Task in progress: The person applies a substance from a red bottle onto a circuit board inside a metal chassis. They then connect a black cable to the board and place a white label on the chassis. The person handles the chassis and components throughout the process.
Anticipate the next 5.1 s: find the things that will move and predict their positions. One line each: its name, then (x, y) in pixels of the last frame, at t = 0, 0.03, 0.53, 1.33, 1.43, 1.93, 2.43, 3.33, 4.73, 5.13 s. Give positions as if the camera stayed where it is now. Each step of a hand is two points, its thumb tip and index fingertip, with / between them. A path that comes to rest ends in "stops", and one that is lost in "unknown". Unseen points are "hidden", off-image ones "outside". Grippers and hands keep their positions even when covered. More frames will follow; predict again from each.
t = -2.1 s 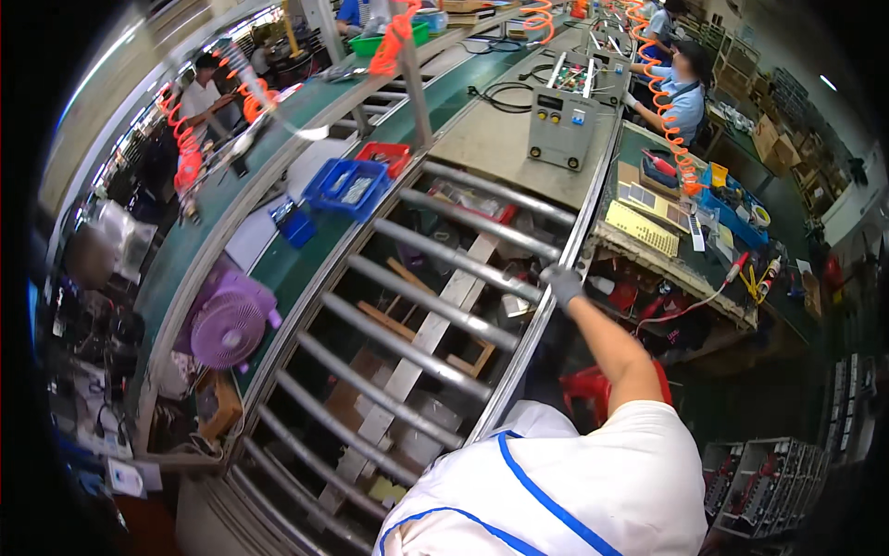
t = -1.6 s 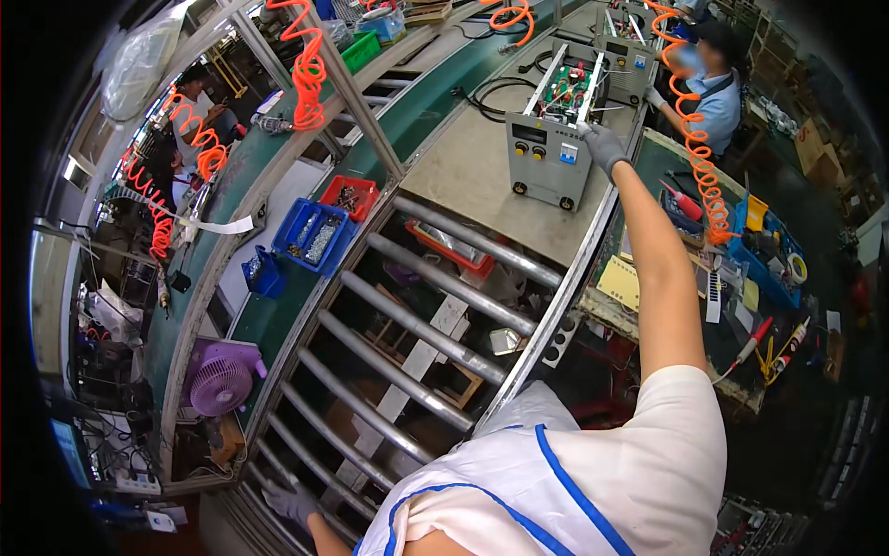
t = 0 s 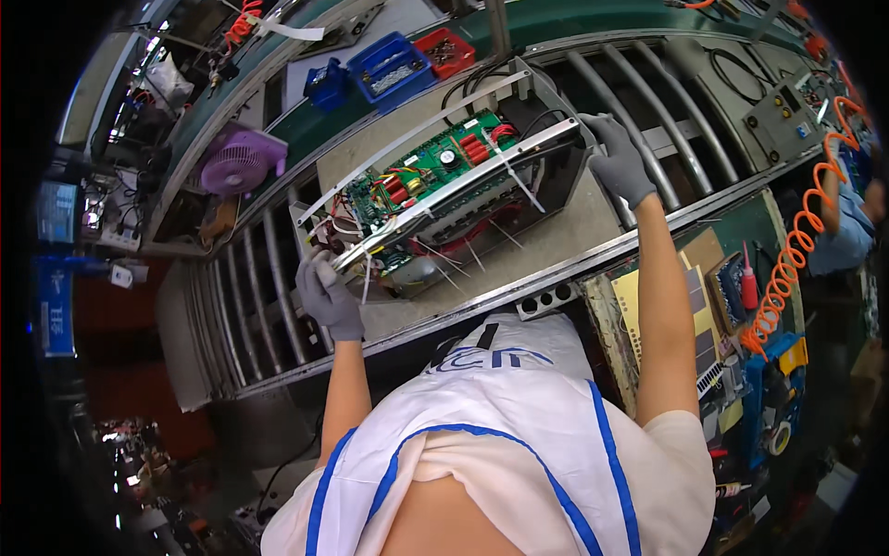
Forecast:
grey metal chassis with circuit board: (442, 192) (435, 196) (393, 220) (395, 221) (393, 220) (382, 205) (390, 219) (377, 223) stops
black wrench with blue head: hidden hidden hidden hidden hidden hidden hidden hidden (598, 297) (589, 321)
clear plastic bag with white label: hidden hidden hidden (707, 422) (707, 422) (715, 422) (727, 437) (744, 442) hidden hidden
left hand: (325, 265)/(326, 255) (321, 266)/(323, 258) (273, 286)/(270, 281) (497, 177)/(490, 146) (499, 182)/(492, 152) (497, 180)/(489, 159) (506, 183)/(500, 163) (619, 344)/(644, 332) (588, 324)/(572, 324) (562, 312)/(556, 301)
right hand: (597, 156)/(584, 118) (592, 155)/(579, 118) (530, 178)/(527, 171) (673, 417)/(679, 419) (669, 423)/(674, 426) (680, 419)/(689, 412) (719, 455)/(722, 452) (664, 380)/(656, 364) (775, 317)/(779, 313) (612, 335)/(613, 325)

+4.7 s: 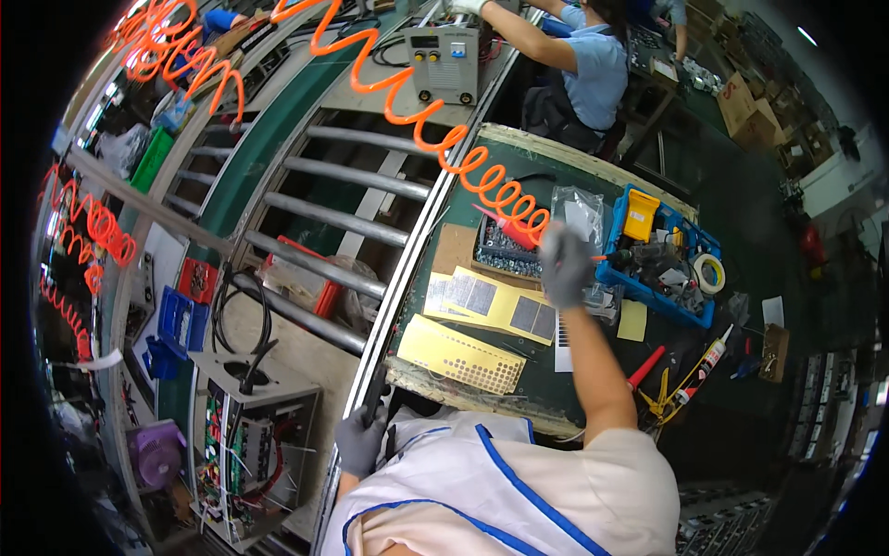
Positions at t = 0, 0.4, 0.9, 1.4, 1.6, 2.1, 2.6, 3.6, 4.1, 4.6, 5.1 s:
grey metal chassis with circuit board: (253, 442) (253, 442) (250, 441) (257, 443) (261, 449) (261, 454) (247, 467) (252, 470) (240, 455) (248, 470) (254, 477)
black wrench with blue head: (375, 389) (355, 426) (271, 396) (261, 399) (259, 399) (231, 402) (302, 397) (268, 424) (293, 383) (285, 436) (295, 431)
left hand: (382, 415)/(376, 422) (342, 430)/(331, 427) (264, 414)/(228, 399) (269, 405)/(238, 398) (270, 407)/(239, 401) (266, 409)/(238, 405) (264, 424)/(229, 413) (265, 432)/(226, 423) (272, 434)/(232, 425) (261, 417)/(249, 412) (257, 433)/(227, 433)
right hand: (541, 243)/(547, 232) (367, 428)/(370, 416) (299, 404)/(281, 390) (286, 414)/(274, 398) (286, 418)/(272, 399) (234, 408)/(230, 403) (314, 407)/(329, 409) (312, 468)/(307, 459) (281, 392)/(287, 390) (305, 379)/(302, 376) (283, 464)/(280, 462)

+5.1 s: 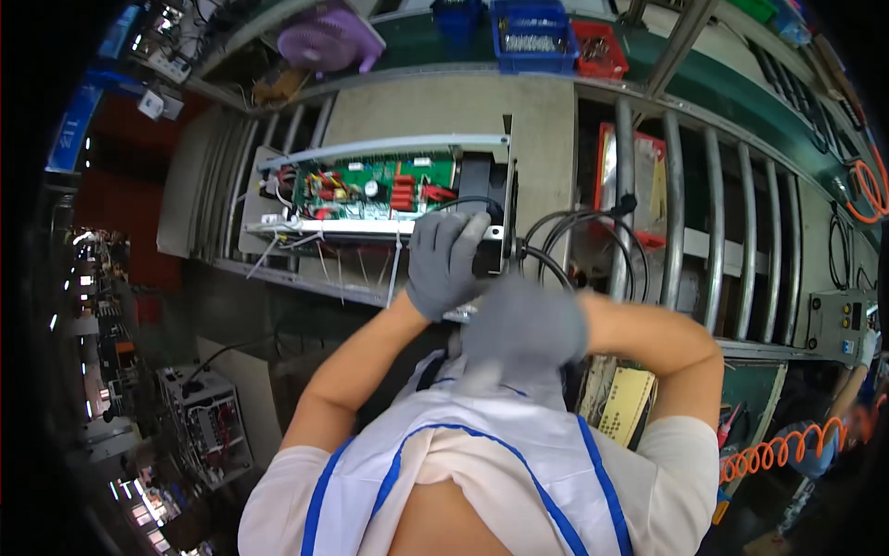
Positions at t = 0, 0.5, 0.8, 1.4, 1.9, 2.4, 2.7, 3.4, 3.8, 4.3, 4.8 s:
grey metal chassis with circuit board: (378, 197) (359, 198) (360, 192) (366, 191) (357, 199) (354, 204) (368, 189) (371, 198) (369, 198) (371, 193) (376, 186)
black wrench with blue head: (508, 293) (499, 275) (487, 282) (569, 337) (608, 364) (625, 417) (522, 335) (473, 248) (525, 213) (523, 227) (630, 388)
left hand: (499, 258)/(486, 217) (473, 262)/(480, 227) (473, 274)/(475, 218) (474, 243)/(475, 216) (469, 266)/(454, 212) (452, 265)/(446, 217) (482, 265)/(467, 221) (482, 271)/(475, 234) (479, 273)/(470, 234) (485, 278)/(468, 232) (492, 263)/(485, 218)
right hand: (494, 344)/(491, 334) (504, 267)/(504, 298) (501, 267)/(488, 314) (448, 224)/(454, 271) (587, 373)/(585, 376) (613, 440)/(621, 425) (545, 365)/(548, 349) (504, 246)/(519, 244) (537, 112)/(536, 135) (532, 183)/(530, 204) (644, 390)/(637, 382)

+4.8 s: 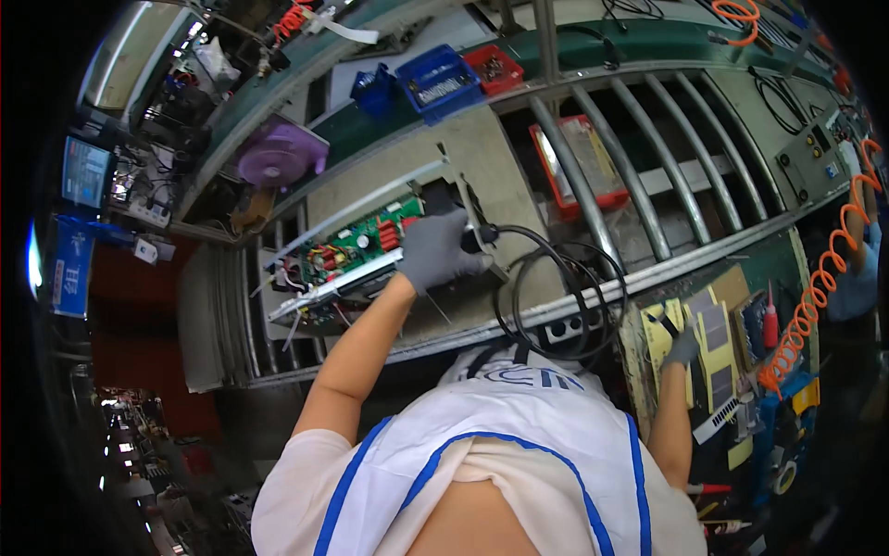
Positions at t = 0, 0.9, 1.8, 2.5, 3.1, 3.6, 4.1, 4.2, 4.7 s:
grey metal chassis with circuit board: (375, 250) (399, 261) (398, 246) (398, 246) (398, 246) (398, 246) (395, 247) stops
black wrench with blue head: (670, 328) (716, 453) (737, 443) (737, 443) hidden hidden hidden hidden hidden
white strip of black labels: (717, 420) (717, 420) (696, 395) (696, 403) (697, 414) hidden hidden hidden hidden
small black label: hidden hidden hidden (714, 425) (740, 338) (620, 266) (464, 197) stops
left hand: (491, 259)/(470, 229) (477, 245)/(474, 211) (721, 386)/(714, 393) (714, 395)/(707, 400) (702, 412)/(706, 404) (509, 277)/(501, 266) (394, 250)/(386, 257) (393, 253)/(387, 260) (393, 251)/(394, 262)
right hand: (683, 322)/(674, 320) (704, 440)/(718, 446) (716, 412)/(721, 405) (711, 427)/(716, 423) (740, 342)/(741, 329) (506, 190)/(508, 178) (468, 191)/(471, 179) stops

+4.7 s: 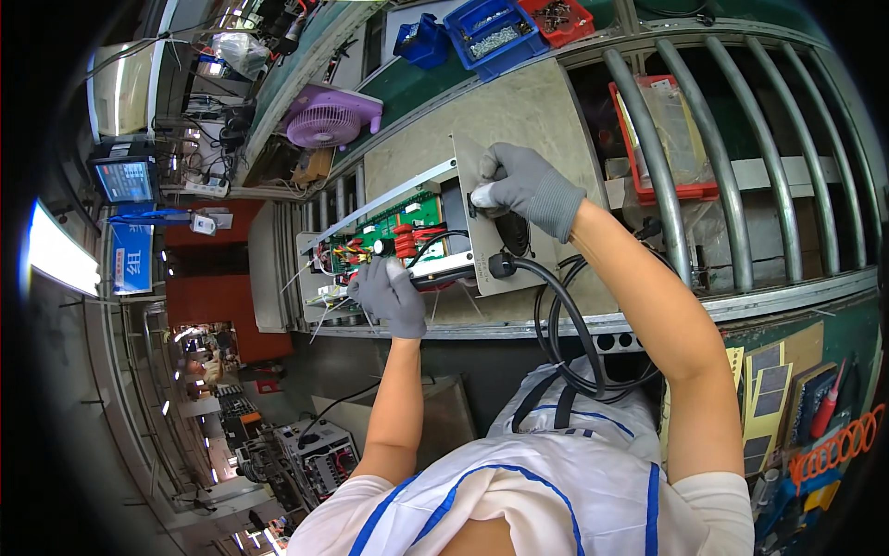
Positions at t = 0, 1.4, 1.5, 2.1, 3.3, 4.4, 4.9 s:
grey metal chassis with circuit board: (414, 239) (408, 237) (409, 236) (402, 243) (373, 200) (373, 200) (369, 209)
long white label backing tape: (325, 2) (325, 2) (325, 2) (325, 2) outside outside (223, 47)
left hand: (396, 262)/(402, 269) (397, 258)/(401, 264) (397, 259)/(401, 265) (425, 264)/(415, 265) outside outside (350, 150)/(343, 129)
right hand: (476, 199)/(487, 179) (474, 221)/(486, 158) (476, 204)/(488, 154) (549, 131)/(518, 148) outside outside (378, 2)/(379, 3)

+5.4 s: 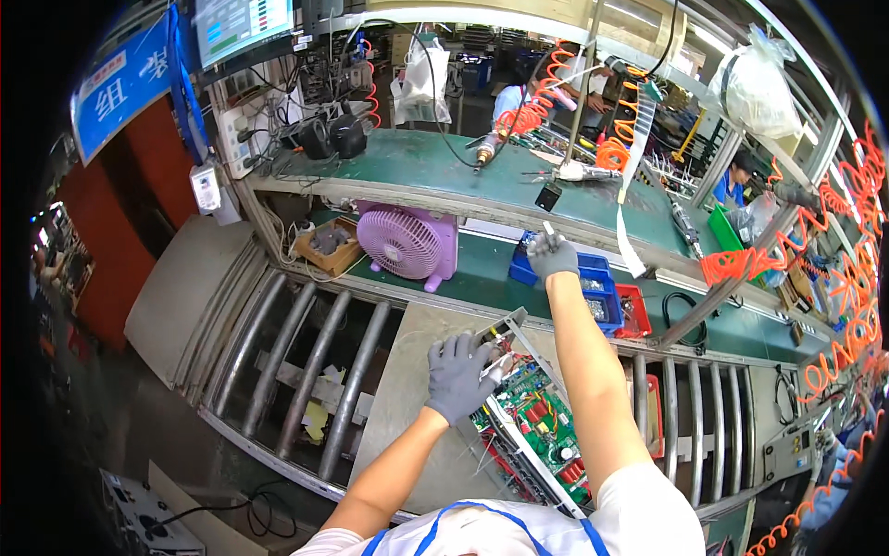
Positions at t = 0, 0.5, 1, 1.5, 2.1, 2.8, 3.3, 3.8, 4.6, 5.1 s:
grey metal chassis with circuit board: (532, 424) (523, 417) (524, 411) (531, 428) (583, 480) (565, 457) (548, 440) (531, 426) (542, 433) (542, 433)
long white label backing tape: (629, 174) (629, 174) (629, 174) (629, 174) (629, 174) (629, 174) (629, 174) (629, 174) (629, 174) (634, 145)
small white sticker: (549, 229) (546, 229) (547, 226) (543, 267) (647, 507) (608, 485) (604, 481) (600, 476) hidden hidden
left hand: (498, 373)/(489, 346) (498, 370)/(490, 346) (498, 368)/(492, 345) (494, 368)/(488, 346) (576, 504)/(582, 484) (595, 527)/(603, 504) (596, 527)/(602, 506) (591, 529)/(600, 507) (620, 299)/(616, 289) (637, 139)/(639, 139)
right hand: (559, 237)/(552, 234) (555, 237)/(543, 227) (553, 236)/(546, 225) (556, 270)/(550, 265) (650, 509)/(650, 502) (611, 489)/(612, 483) (605, 484)/(609, 481) (607, 481)/(616, 477) (706, 302)/(698, 282) (658, 75)/(651, 79)

